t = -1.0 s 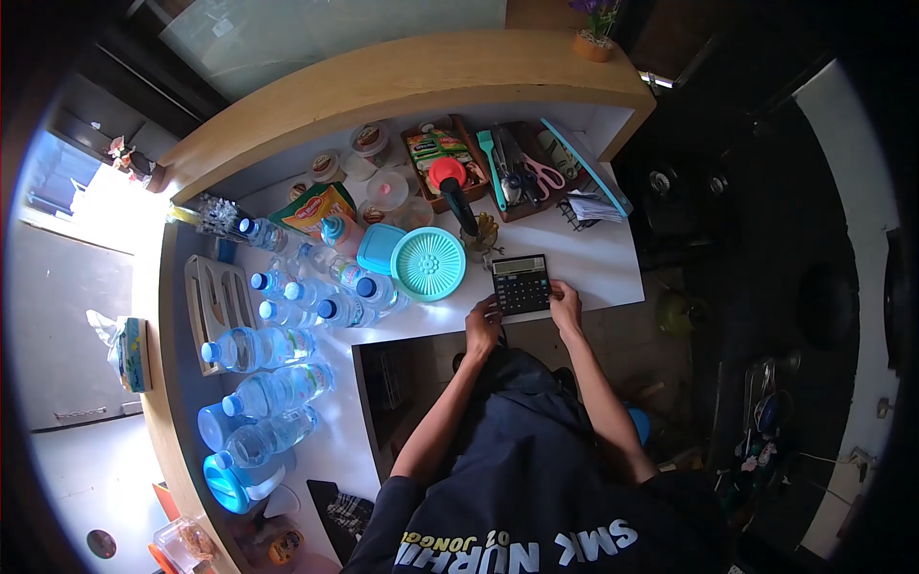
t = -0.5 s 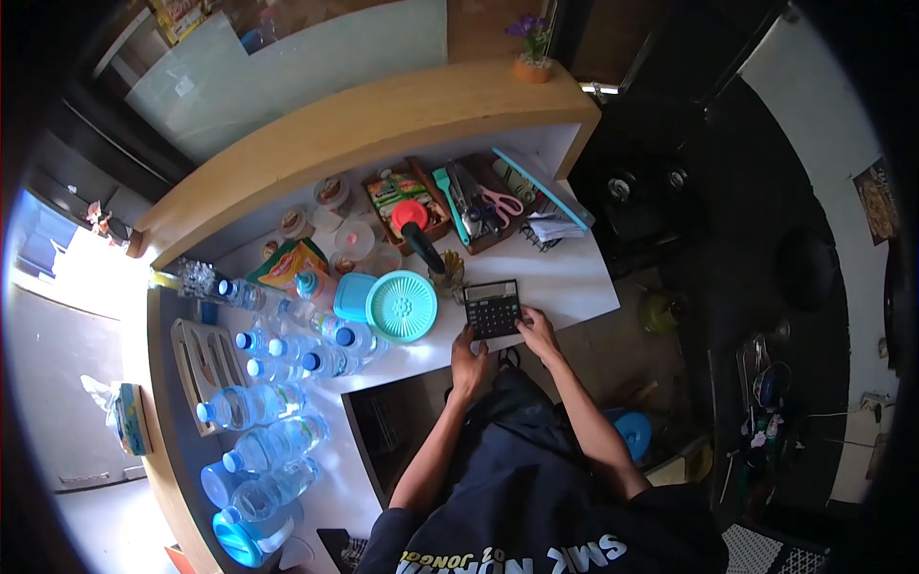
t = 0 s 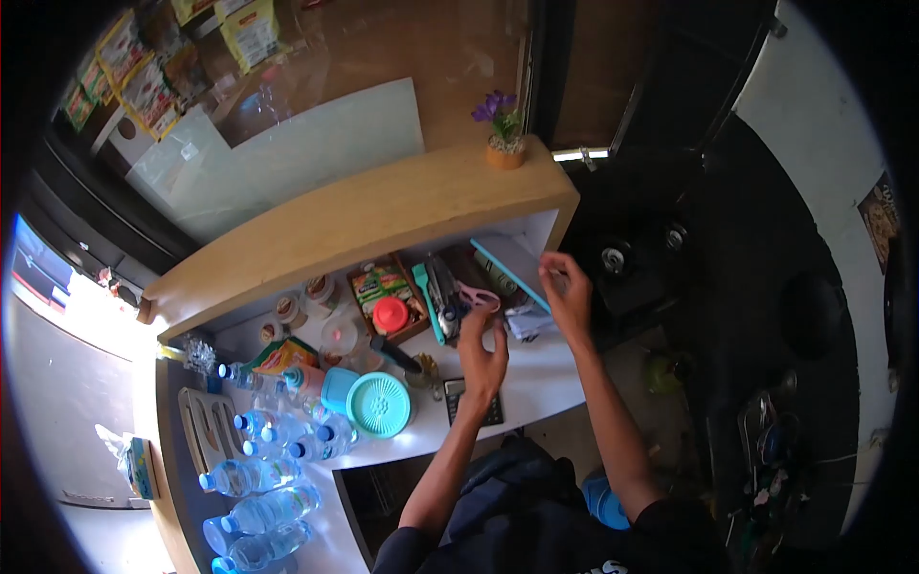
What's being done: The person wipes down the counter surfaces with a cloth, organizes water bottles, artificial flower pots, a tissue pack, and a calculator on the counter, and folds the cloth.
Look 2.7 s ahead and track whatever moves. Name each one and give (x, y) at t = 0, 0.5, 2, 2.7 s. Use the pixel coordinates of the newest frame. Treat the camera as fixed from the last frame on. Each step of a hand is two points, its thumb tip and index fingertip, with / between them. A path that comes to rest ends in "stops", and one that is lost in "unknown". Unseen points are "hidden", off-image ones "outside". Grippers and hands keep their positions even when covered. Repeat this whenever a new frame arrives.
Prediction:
small pot of purple artificial flowers: (503, 138) (504, 137) (533, 375) (495, 428)
left hand: (497, 323)/(494, 303) (500, 171)/(485, 149) (522, 394)/(514, 390) (403, 527)/(410, 522)
right hand: (539, 271)/(544, 258) (497, 162)/(525, 137) (533, 392)/(537, 360) (450, 497)/(457, 494)

